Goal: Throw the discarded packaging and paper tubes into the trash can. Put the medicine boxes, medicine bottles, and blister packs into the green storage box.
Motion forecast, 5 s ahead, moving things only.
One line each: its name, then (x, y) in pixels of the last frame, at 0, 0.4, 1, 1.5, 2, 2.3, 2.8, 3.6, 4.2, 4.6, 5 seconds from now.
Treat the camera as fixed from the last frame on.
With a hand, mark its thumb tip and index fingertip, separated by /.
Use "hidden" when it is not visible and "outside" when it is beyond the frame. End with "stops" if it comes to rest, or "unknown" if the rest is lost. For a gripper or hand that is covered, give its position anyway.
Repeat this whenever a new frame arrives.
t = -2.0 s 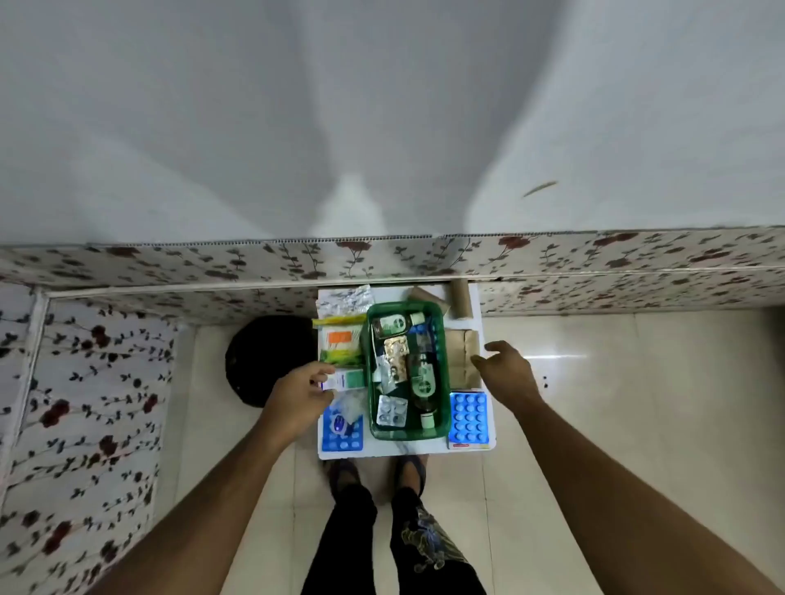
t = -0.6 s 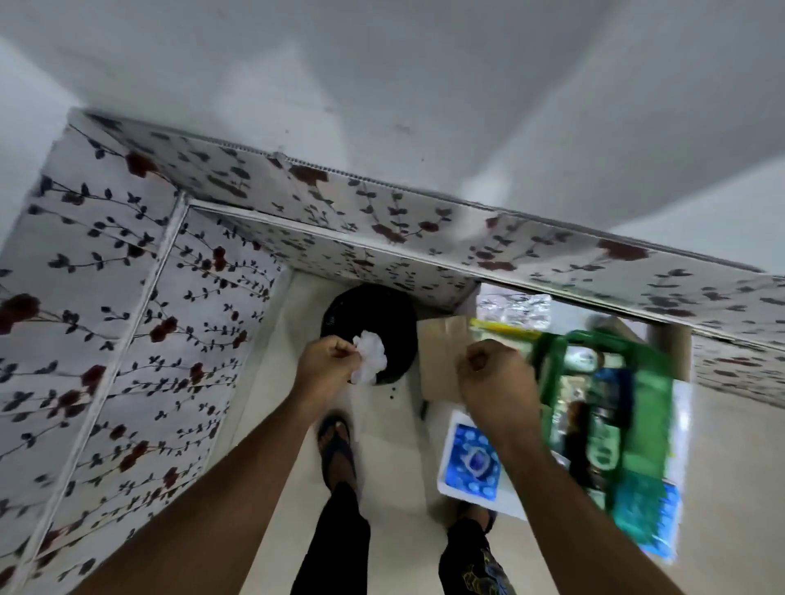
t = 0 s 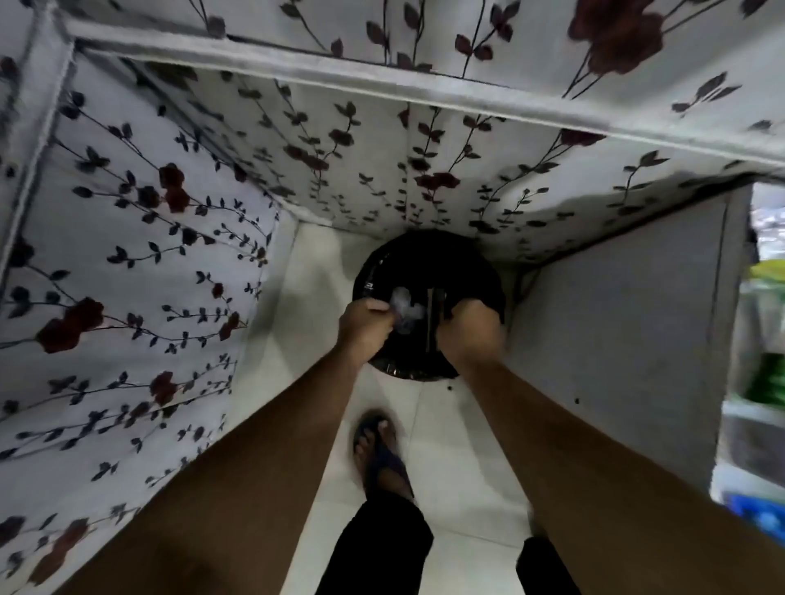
crumpled clear plastic wrapper: (405, 309) (442, 307) hidden hidden hidden hidden hidden hidden hidden hidden hidden
left hand: (395, 316)/(394, 314) (424, 369)/(436, 366) outside outside outside outside outside outside outside outside outside
right hand: (444, 311)/(450, 333) (654, 355)/(642, 356) outside outside outside outside outside outside outside outside outside

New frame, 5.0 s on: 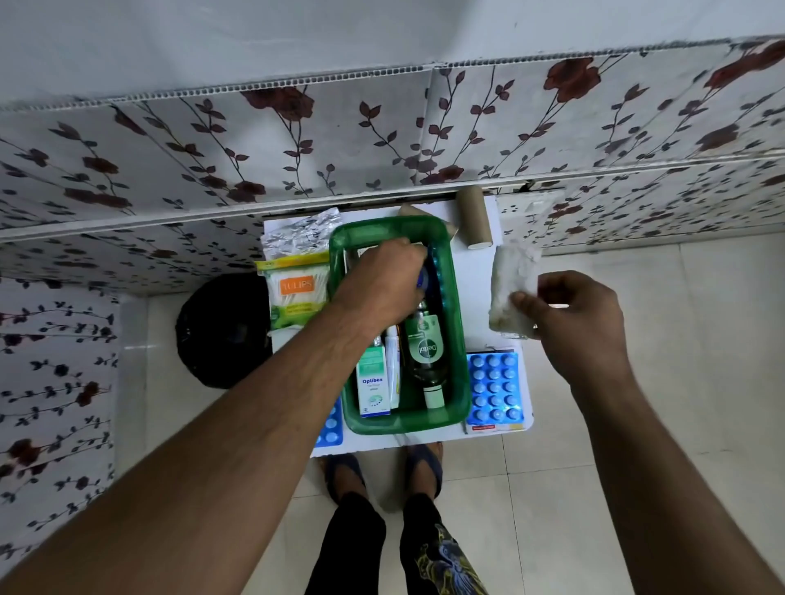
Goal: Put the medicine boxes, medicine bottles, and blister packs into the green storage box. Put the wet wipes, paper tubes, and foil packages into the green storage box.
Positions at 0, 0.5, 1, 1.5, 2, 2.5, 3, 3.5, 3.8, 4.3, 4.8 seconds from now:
white gauze roll: (514, 290) (371, 287) (351, 289) stops
blue blister pack: (330, 426) (330, 426) (330, 426) (315, 410) (296, 407) (403, 347) (425, 377) hidden hidden hidden hidden
blue blister pack: (494, 388) (494, 388) (494, 388) (494, 387) (496, 386) (522, 375) (525, 338) (416, 377) (410, 377) stops
yellow-green Tulips packet: (296, 291) (296, 291) (296, 291) (296, 291) (296, 291) (296, 291) (296, 291) (296, 291) (296, 291) (307, 290) (267, 300)
left hand: (418, 289)/(415, 269) (296, 276)/(305, 266) (278, 338)/(285, 328) (312, 419)/(303, 379) (291, 408)/(283, 394) (387, 322)/(401, 303) (418, 354)/(419, 332) (317, 302)/(336, 289) (291, 311)/(307, 302) (313, 340)/(301, 268) (281, 343)/(250, 275)
right hand: (515, 292)/(529, 291) (383, 292)/(391, 276) (388, 293)/(386, 285) (497, 396)/(522, 359) (503, 393)/(520, 363) (544, 382)/(550, 369) (549, 342)/(554, 313) (438, 377)/(438, 343) (450, 394)/(439, 377) (471, 218)/(491, 217) (481, 208)/(482, 233)

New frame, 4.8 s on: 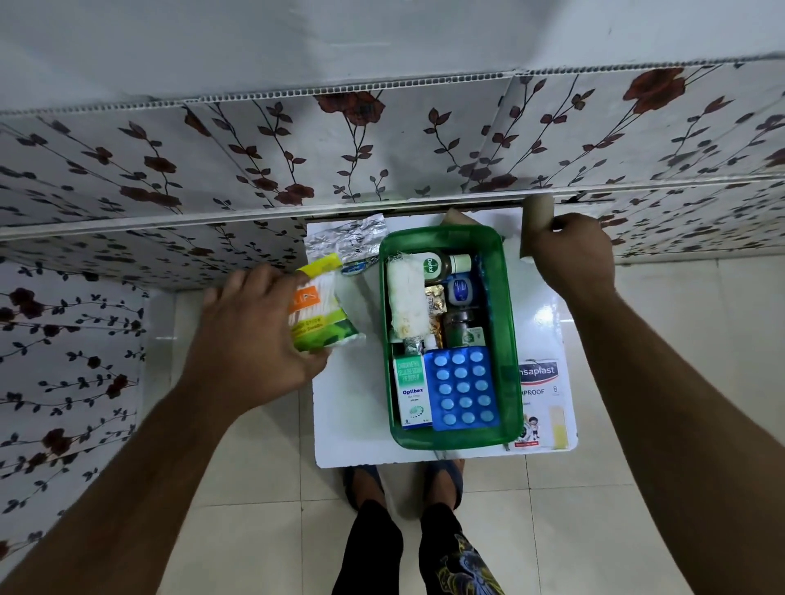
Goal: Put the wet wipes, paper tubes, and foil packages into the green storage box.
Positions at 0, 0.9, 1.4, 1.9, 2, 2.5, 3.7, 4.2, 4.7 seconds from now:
yellow-green Tulips packet: (316, 305) (471, 287) (455, 288) stops
brown paper tube: (536, 224) (564, 285) (488, 379) (488, 391) stops
brown paper tube: (461, 218) (461, 218) (461, 218) (461, 218) (461, 218) (466, 223) (560, 303) (466, 375) (514, 373)
silver foil pack: (345, 239) (345, 239) (345, 239) (345, 239) (351, 241) (354, 239) (421, 381) (417, 371) (431, 377)
left hand: (330, 350)/(300, 279) (458, 331)/(460, 267) (418, 296)/(424, 267) (348, 273)/(361, 255) (326, 262)/(336, 245) (357, 254)/(315, 223) (424, 382)/(396, 375) (414, 373)/(399, 313) (408, 337)/(418, 317)
right hand: (536, 219)/(532, 244) (567, 287)/(561, 273) (483, 382)/(510, 371) (493, 349)/(506, 321) (526, 292)/(532, 281) (496, 228)/(487, 222) (552, 329)/(556, 313) (455, 398)/(474, 387) (505, 397)/(530, 349)

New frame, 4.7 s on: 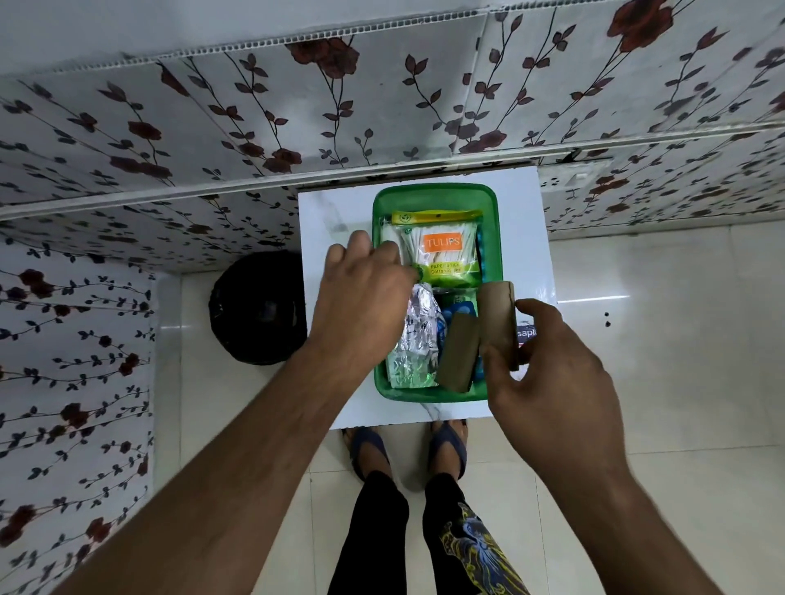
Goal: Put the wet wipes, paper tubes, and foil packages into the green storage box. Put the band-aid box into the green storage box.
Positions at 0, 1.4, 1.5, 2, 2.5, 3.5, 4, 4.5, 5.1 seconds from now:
brown paper tube: (459, 352) (442, 354) (443, 355) (464, 365) stops
brown paper tube: (497, 324) (476, 351) (499, 352) stops
silver foil pack: (417, 334) hidden hidden (444, 305) stops
Hansaplast band-aid pack: (526, 334) (526, 334) (526, 334) (547, 361) (594, 303) (415, 255) (413, 244) stops
Hansaplast band-aid pack: hidden hidden hidden hidden (583, 388) (586, 337) (429, 308) (415, 318) (417, 317)
left hand: (397, 298)/(407, 279) (448, 368)/(429, 308) (461, 344)/(443, 295) (554, 279)/(563, 265) (554, 299)/(588, 226) (405, 293)/(390, 219) (373, 248)/(378, 220) (359, 259)/(369, 227) (372, 312)/(381, 309)
right hand: (489, 349)/(514, 302) (495, 350)/(499, 297) (546, 338)/(556, 303) (548, 365)/(568, 361) (605, 321)/(602, 323) (620, 341)/(620, 328) (447, 311)/(455, 287) (432, 315)/(448, 268) (506, 317)/(501, 332)

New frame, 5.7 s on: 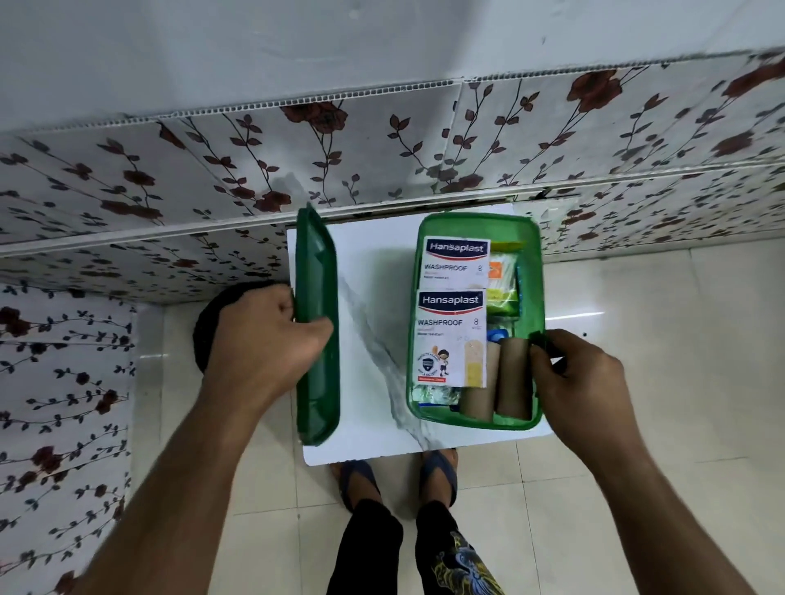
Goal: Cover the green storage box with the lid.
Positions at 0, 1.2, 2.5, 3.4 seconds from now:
green storage box: (476, 320) (432, 323) (428, 324) (421, 326)
green lid with yellow label: (316, 325) (432, 320) (428, 321) (422, 321)
left hand: (320, 321)/(309, 330) (397, 295)/(380, 268) (381, 209)/(393, 225) (397, 419)/(383, 372)
right hand: (543, 351)/(527, 356) (476, 326)/(470, 305) (475, 216)/(453, 234) (453, 406)/(462, 330)

